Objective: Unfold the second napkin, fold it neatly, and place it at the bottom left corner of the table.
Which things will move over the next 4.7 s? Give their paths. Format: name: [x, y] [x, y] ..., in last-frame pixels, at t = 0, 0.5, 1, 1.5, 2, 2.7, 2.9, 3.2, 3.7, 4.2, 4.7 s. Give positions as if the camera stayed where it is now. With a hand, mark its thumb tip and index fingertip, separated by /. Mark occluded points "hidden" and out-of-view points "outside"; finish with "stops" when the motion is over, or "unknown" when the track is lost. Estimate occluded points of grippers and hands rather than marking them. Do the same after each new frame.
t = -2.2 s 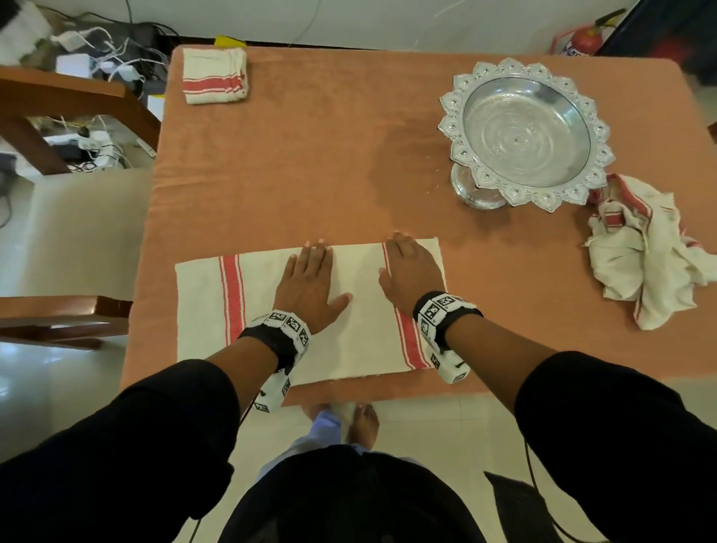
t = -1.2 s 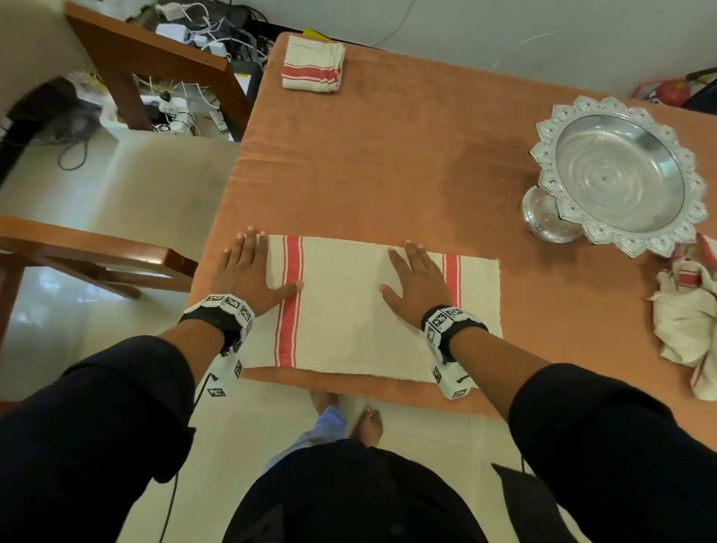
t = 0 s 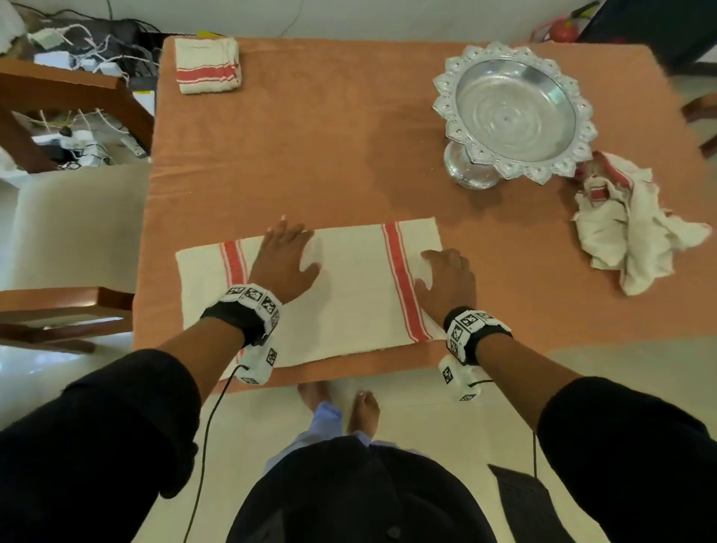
cream napkin with red stripes: [319, 293] [341, 306] [343, 316] [339, 315] [334, 311] [260, 293] [248, 295] [251, 299] stops
left hand: [322, 263]/[313, 232] [409, 243]/[411, 222] [424, 228]/[424, 218] [401, 224]/[405, 222] [343, 221]/[341, 225] [202, 226]/[206, 223] [188, 226]/[185, 225] [181, 243]/[181, 241] [178, 250]/[181, 248] [176, 254]/[177, 251] [173, 254]/[174, 244]
right hand: [424, 286]/[431, 260] [450, 323]/[462, 311] [446, 324]/[457, 322] [446, 332]/[453, 326] [402, 339]/[405, 330] [256, 348]/[253, 346] [221, 349]/[217, 333] [201, 357]/[201, 350] [196, 373]/[184, 352] [182, 388]/[181, 357] [176, 374]/[186, 353]

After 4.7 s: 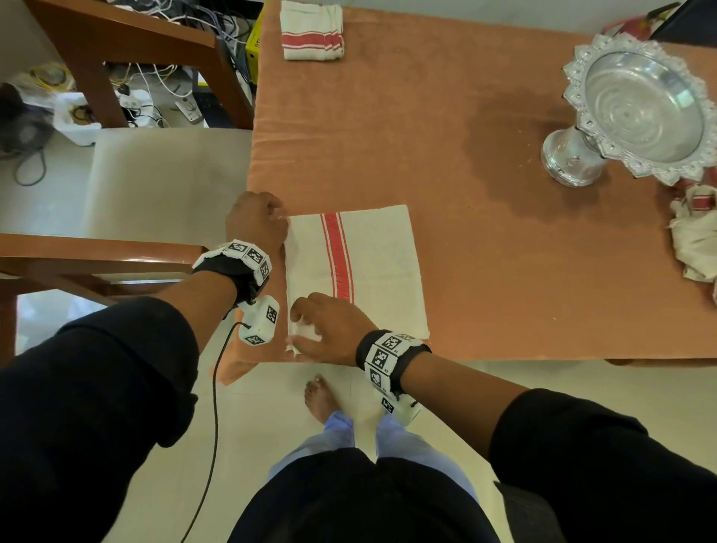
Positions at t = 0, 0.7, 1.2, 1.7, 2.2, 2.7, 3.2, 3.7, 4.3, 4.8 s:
left hand: [282, 221]/[283, 210] [332, 275]/[308, 225] [330, 274]/[308, 222] [354, 312]/[348, 265] [320, 324]/[306, 277] [331, 369]/[341, 338] [338, 350]/[324, 343] [386, 250]/[385, 244] [397, 224]/[411, 232] [364, 221]/[374, 224]
right hand: [292, 339]/[298, 319] [345, 272]/[352, 228] [375, 265]/[395, 217] [365, 316]/[365, 266] [401, 314]/[403, 267] [397, 359]/[381, 327] [413, 347]/[405, 325] [415, 302]/[430, 289] [413, 317]/[429, 304] [382, 323]/[385, 304]

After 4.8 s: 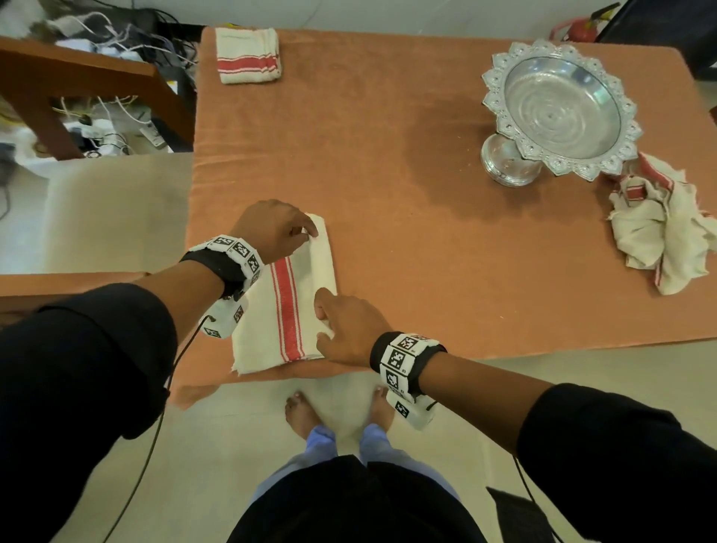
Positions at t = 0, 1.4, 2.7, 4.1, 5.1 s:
cream napkin with red stripes: [286, 297] [261, 294] [265, 301] [262, 300] [260, 262]
left hand: [301, 236]/[312, 238] [223, 252]/[224, 239] [253, 347]/[248, 302] [266, 383]/[252, 339] [242, 264]/[239, 246]
right hand: [322, 336]/[323, 317] [249, 316]/[249, 305] [286, 343]/[282, 299] [284, 347]/[274, 338] [282, 263]/[279, 248]

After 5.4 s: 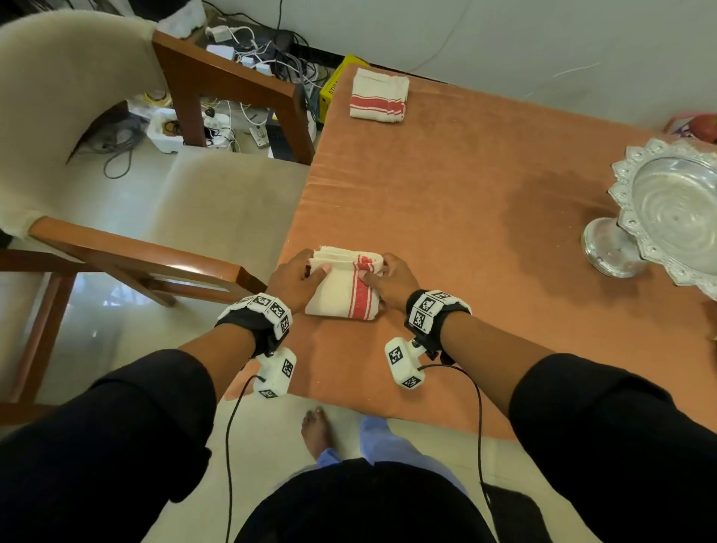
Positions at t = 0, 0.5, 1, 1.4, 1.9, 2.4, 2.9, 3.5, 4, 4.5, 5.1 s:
cream napkin with red stripes: [344, 283] [345, 283] [347, 280] [343, 281] [343, 280] [343, 281] [342, 282] [318, 325] [325, 324] [356, 323] [354, 326]
left hand: [326, 265]/[319, 260] [331, 259]/[315, 257] [334, 276]/[342, 271] [330, 293]/[329, 255] [332, 294]/[330, 256] [324, 279]/[309, 281] [333, 279]/[313, 286] [291, 323]/[287, 325] [297, 324]/[292, 324] [331, 325]/[321, 322] [336, 336]/[343, 308]
right hand: [359, 272]/[368, 269] [365, 270]/[382, 268] [355, 286]/[358, 276] [357, 298]/[366, 258] [357, 299]/[365, 260] [367, 264]/[385, 244] [362, 271]/[372, 268] [340, 319]/[349, 306] [345, 311]/[354, 306] [380, 313]/[386, 309] [370, 338]/[378, 321]

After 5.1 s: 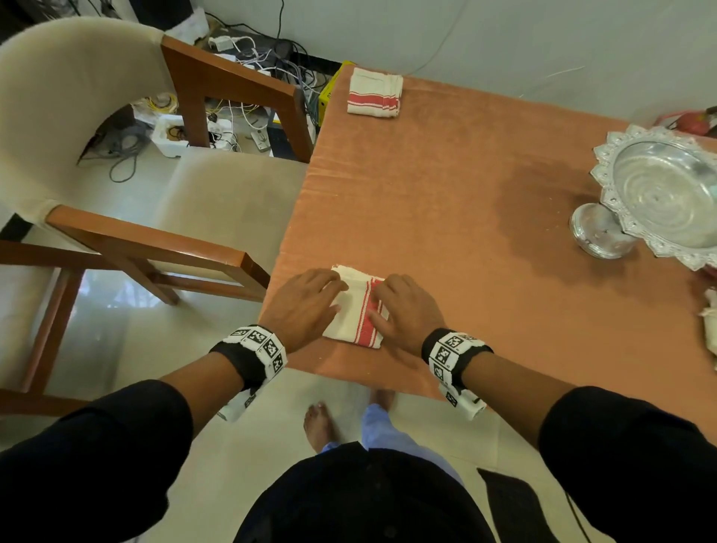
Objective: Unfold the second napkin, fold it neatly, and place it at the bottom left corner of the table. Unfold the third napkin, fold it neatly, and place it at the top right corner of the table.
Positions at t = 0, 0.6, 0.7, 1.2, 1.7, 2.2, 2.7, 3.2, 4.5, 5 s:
cream napkin with red stripes: [710, 322] [710, 322] [710, 322] [710, 322] [710, 322] [710, 322] outside [702, 325] outside outside
left hand: [337, 312]/[343, 286] [341, 323]/[346, 276] [344, 318]/[350, 277] [426, 327]/[436, 325] [593, 378]/[599, 383] outside outside outside outside unknown
right hand: [369, 313]/[376, 297] [363, 334]/[370, 289] [369, 330]/[377, 291] [480, 351]/[477, 340] [648, 417]/[640, 413] outside outside outside outside outside

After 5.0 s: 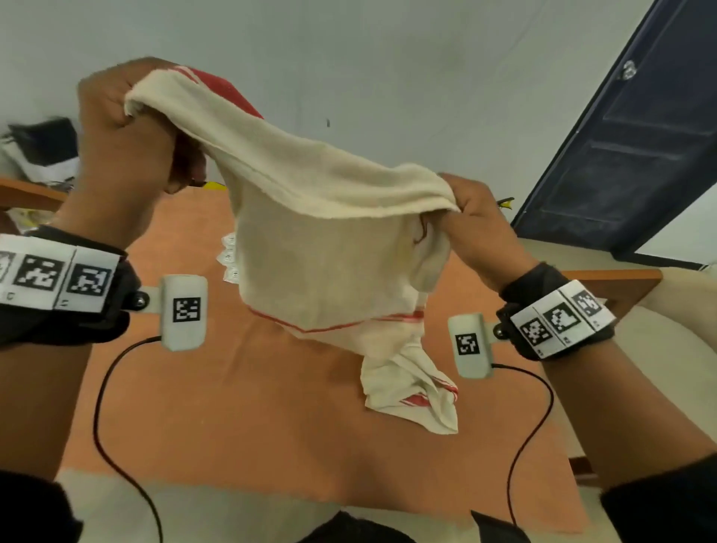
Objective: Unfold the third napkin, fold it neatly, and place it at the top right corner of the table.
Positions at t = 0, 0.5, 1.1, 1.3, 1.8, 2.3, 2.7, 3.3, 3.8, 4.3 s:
cream napkin with red stripes: [330, 241] [40, 248] [1, 214] outside [41, 261] [72, 308] [92, 329] [121, 330] [132, 326] [103, 311]
right hand: [428, 208]/[411, 204] [140, 124]/[132, 126] [115, 154]/[102, 160] [100, 98]/[88, 94] [143, 278]/[133, 281] [187, 374]/[198, 376] [171, 429]/[199, 433] [249, 358]/[273, 342] [268, 357]/[273, 355] [193, 303]/[201, 289]

